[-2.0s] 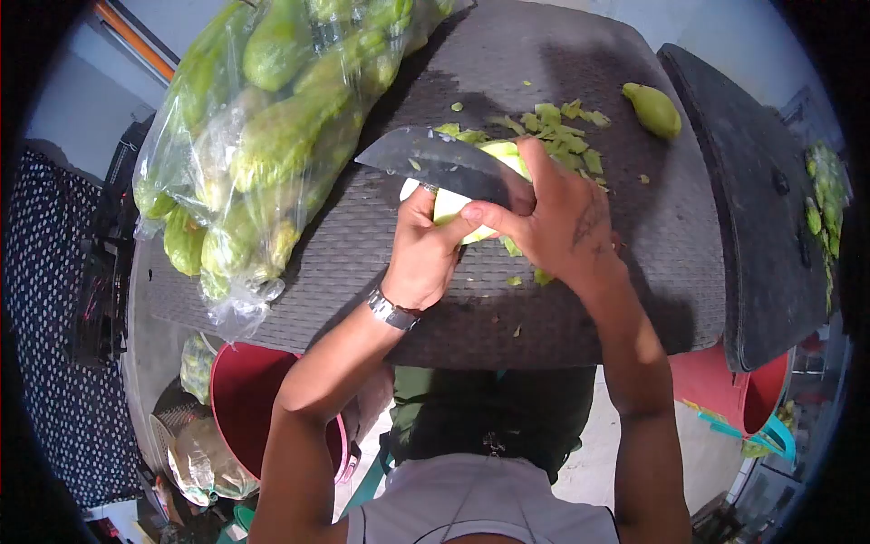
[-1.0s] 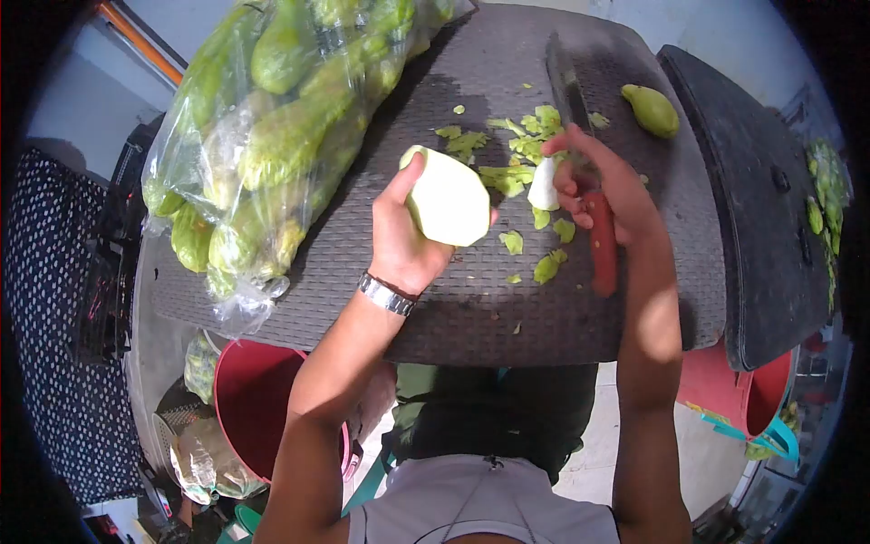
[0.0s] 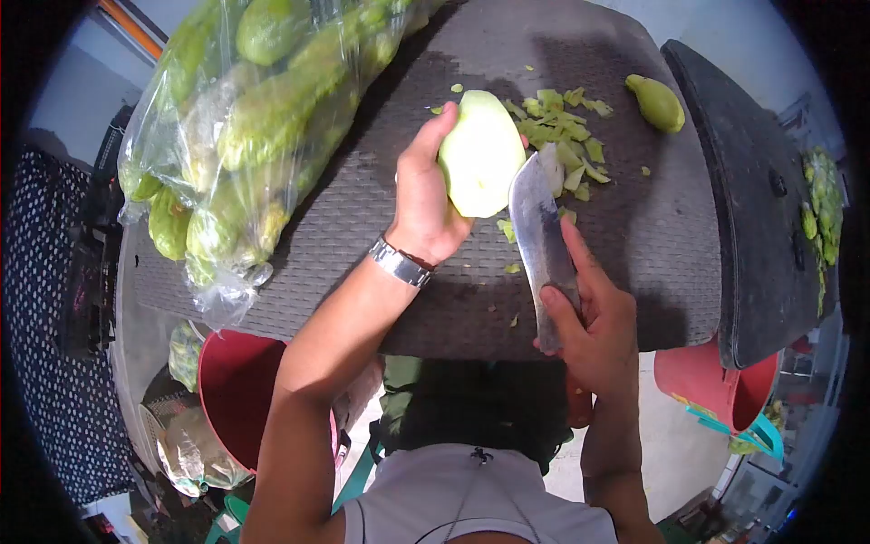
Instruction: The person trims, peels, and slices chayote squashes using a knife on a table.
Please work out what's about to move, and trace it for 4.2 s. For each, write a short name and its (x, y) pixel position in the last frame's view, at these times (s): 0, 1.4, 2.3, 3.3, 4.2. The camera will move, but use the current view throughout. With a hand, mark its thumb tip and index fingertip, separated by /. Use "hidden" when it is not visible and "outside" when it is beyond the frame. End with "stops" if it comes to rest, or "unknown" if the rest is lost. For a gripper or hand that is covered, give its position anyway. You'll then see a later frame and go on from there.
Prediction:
large knife with red handle: (552, 279) (557, 278) (501, 240) (492, 222) (555, 228)
peeled pale chayote half: (483, 155) (460, 143) (454, 148) (456, 156) (471, 156)
left hand: (447, 104)/(499, 113) (418, 98)/(476, 104) (402, 108)/(464, 110) (403, 118)/(462, 121) (465, 103)/(479, 120)
right hand: (549, 294)/(566, 227) (550, 296)/(555, 237) (535, 306)/(502, 236) (525, 281)/(496, 206) (559, 252)/(554, 219)

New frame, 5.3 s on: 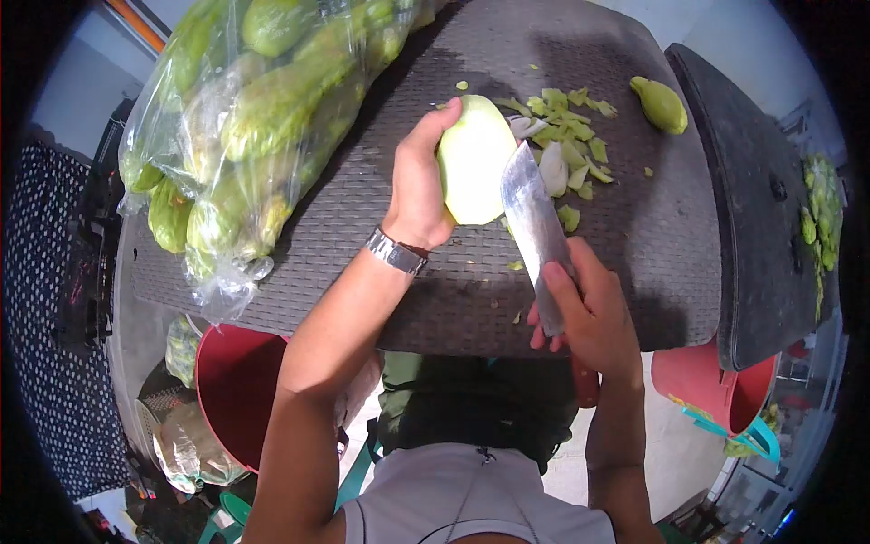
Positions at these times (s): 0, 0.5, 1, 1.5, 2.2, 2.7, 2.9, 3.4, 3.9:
large knife with red handle: (546, 258) (540, 261) (542, 278) (541, 267) (546, 271) (548, 270) (549, 270) (548, 272) (522, 238)
peeled pale chayote half: (477, 160) (488, 172) (479, 160) (486, 169) (491, 170) (501, 185) (502, 190) (498, 187) (477, 156)
left hand: (447, 102)/(494, 115) (469, 111)/(517, 137) (449, 101)/(495, 122) (467, 107)/(519, 134) (472, 109)/(519, 137) (487, 118)/(539, 157) (494, 125)/(540, 165) (484, 122)/(525, 155) (426, 103)/(484, 109)
right hand: (549, 266)/(539, 268) (544, 275)/(539, 283) (547, 290)/(536, 298) (542, 283)/(534, 288) (556, 284)/(544, 293) (557, 278)/(543, 278) (557, 279)/(540, 271) (554, 282)/(546, 281) (532, 285)/(536, 229)

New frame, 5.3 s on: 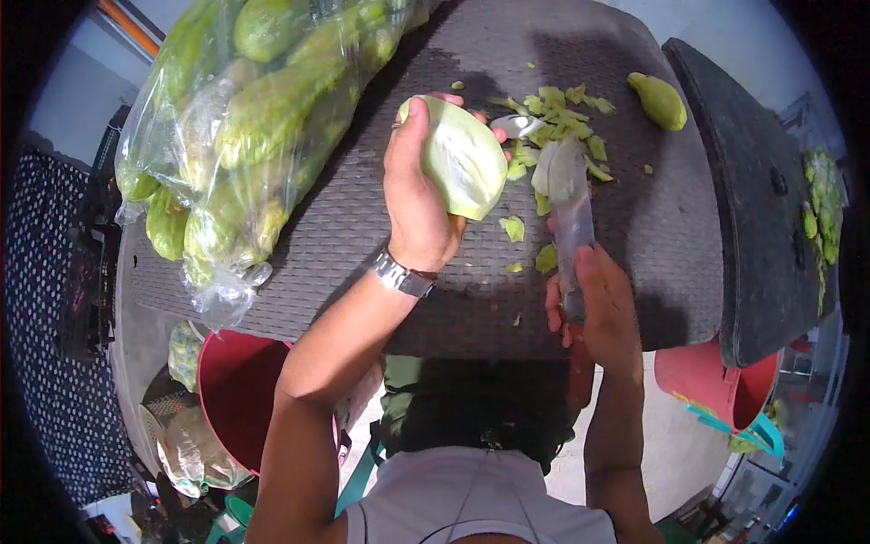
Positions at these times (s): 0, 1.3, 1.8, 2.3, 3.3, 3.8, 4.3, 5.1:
large knife with red handle: (575, 256) (523, 252) (561, 241) (562, 206) (556, 227) (535, 239) (494, 227) (571, 250)
peeled pale chayote half: (459, 156) (480, 171) (477, 167) (492, 188) (492, 196) (483, 170) (481, 163) (475, 166)
left hand: (402, 99)/(461, 102) (464, 129)/(483, 119) (442, 103)/(485, 117) (473, 119)/(518, 137) (478, 124)/(523, 150) (446, 110)/(498, 125) (428, 113)/(477, 115) (419, 108)/(471, 113)
right hand: (581, 245)/(547, 242) (522, 278)/(512, 254) (570, 253)/(568, 259) (567, 224)/(574, 229) (566, 246)/(569, 256) (547, 275)/(549, 227) (507, 292)/(506, 216) (571, 257)/(555, 231)

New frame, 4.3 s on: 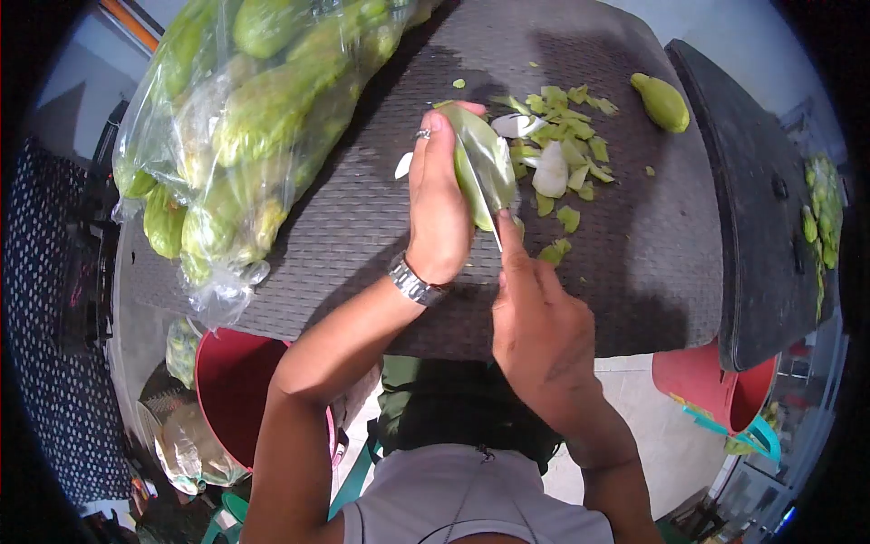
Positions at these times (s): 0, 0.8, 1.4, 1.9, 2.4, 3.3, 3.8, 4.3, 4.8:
large knife with red handle: (495, 228) (572, 252) (546, 207) (570, 182) (579, 106) (561, 133) (609, 133) (564, 141) (603, 160)
peeled pale chayote half: (483, 163) (476, 166) (490, 190) (476, 162) (480, 167) (479, 176) (349, 305) (281, 403) hidden
left hand: (429, 112)/(479, 114) (420, 106)/(473, 112) (463, 115)/(509, 135) (445, 100)/(486, 118) (455, 109)/(475, 116) (455, 119)/(480, 126) (336, 305)/(371, 255) (288, 395)/(290, 386) (322, 421)/(314, 411)
right hand: (506, 293)/(507, 217) (571, 260)/(556, 233) (555, 228)/(559, 232) (585, 202)/(583, 210) (536, 139)/(582, 116) (529, 163)/(570, 138) (569, 156)/(606, 133) (561, 174)/(584, 158) (593, 157)/(589, 144)

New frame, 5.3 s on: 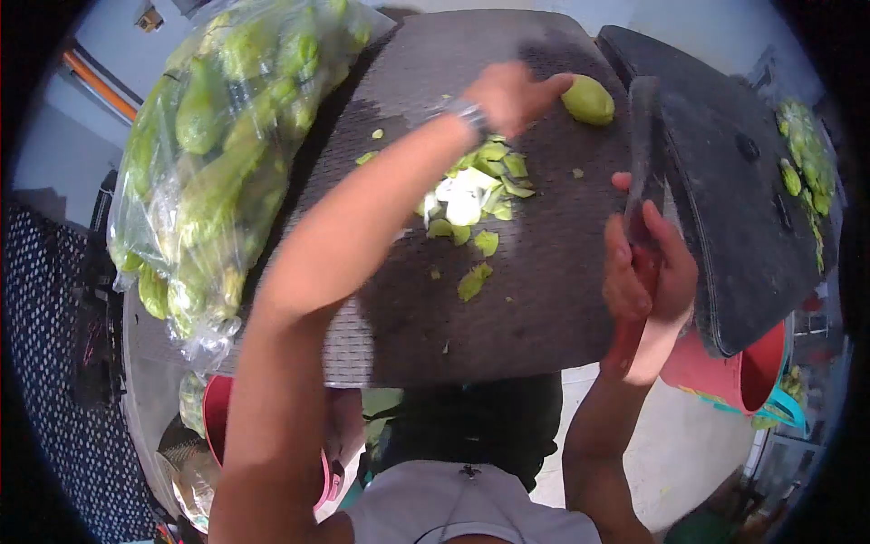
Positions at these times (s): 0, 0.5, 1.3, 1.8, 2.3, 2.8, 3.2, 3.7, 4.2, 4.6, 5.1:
large knife with red handle: (642, 204) (689, 196) (397, 185) (383, 191) (372, 176) (469, 128) (437, 145) (451, 138) (407, 156) (378, 214) (370, 234)
small green chayote: (587, 101) (589, 104) (401, 188) (410, 184) (409, 195) (401, 189) (362, 193) (405, 214) (383, 197) (392, 183) (391, 193)
left hand: (570, 89)/(530, 118) (607, 117)/(577, 90) (422, 211)/(400, 176) (415, 210)/(398, 174) (416, 212)/(396, 172) (415, 201)/(377, 164) (332, 152)/(368, 157) (406, 211)/(420, 181) (416, 218)/(392, 166) (427, 225)/(381, 172) (429, 229)/(371, 179)
right hand: (661, 204)/(621, 176) (679, 205)/(651, 174) (406, 232)/(427, 149) (397, 225)/(416, 144) (399, 210)/(423, 153) (468, 139)/(465, 155) (431, 172)/(451, 175) (415, 192)/(441, 178) (411, 205)/(458, 182) (389, 254)/(440, 210) (383, 268)/(437, 221)

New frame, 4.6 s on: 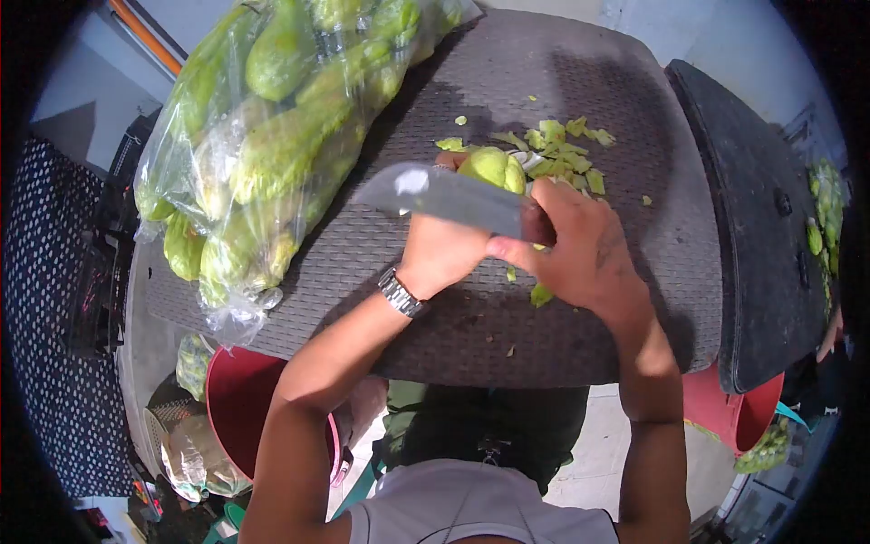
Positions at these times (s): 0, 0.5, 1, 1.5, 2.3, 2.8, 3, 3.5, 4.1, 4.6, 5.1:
large knife with red handle: (483, 207) (472, 227) (480, 218) (466, 204) (595, 118) (525, 169) (496, 219) (533, 164) (551, 149) (476, 233) (520, 190)
small green chayote: (489, 177) (491, 187) (491, 179) (492, 173) (486, 184) (488, 203) (491, 190) (511, 231) (491, 201) (490, 192) (468, 199)
left hand: (523, 227)/(482, 163) (531, 232)/(472, 167) (526, 238)/(487, 169) (527, 225)/(488, 166) (522, 225)/(472, 157) (503, 215)/(498, 166) (496, 204)/(493, 166) (532, 276)/(519, 205) (479, 171)/(509, 167) (450, 199)/(509, 164) (447, 133)/(499, 179)
right hand: (492, 251)/(543, 216) (484, 264)/(541, 226) (496, 256)/(548, 223) (481, 250)/(537, 219) (595, 151)/(622, 172) (543, 203)/(575, 203) (513, 248)/(559, 228) (548, 202)/(580, 196) (556, 180)/(584, 188) (493, 266)/(545, 228) (525, 220)/(572, 200)

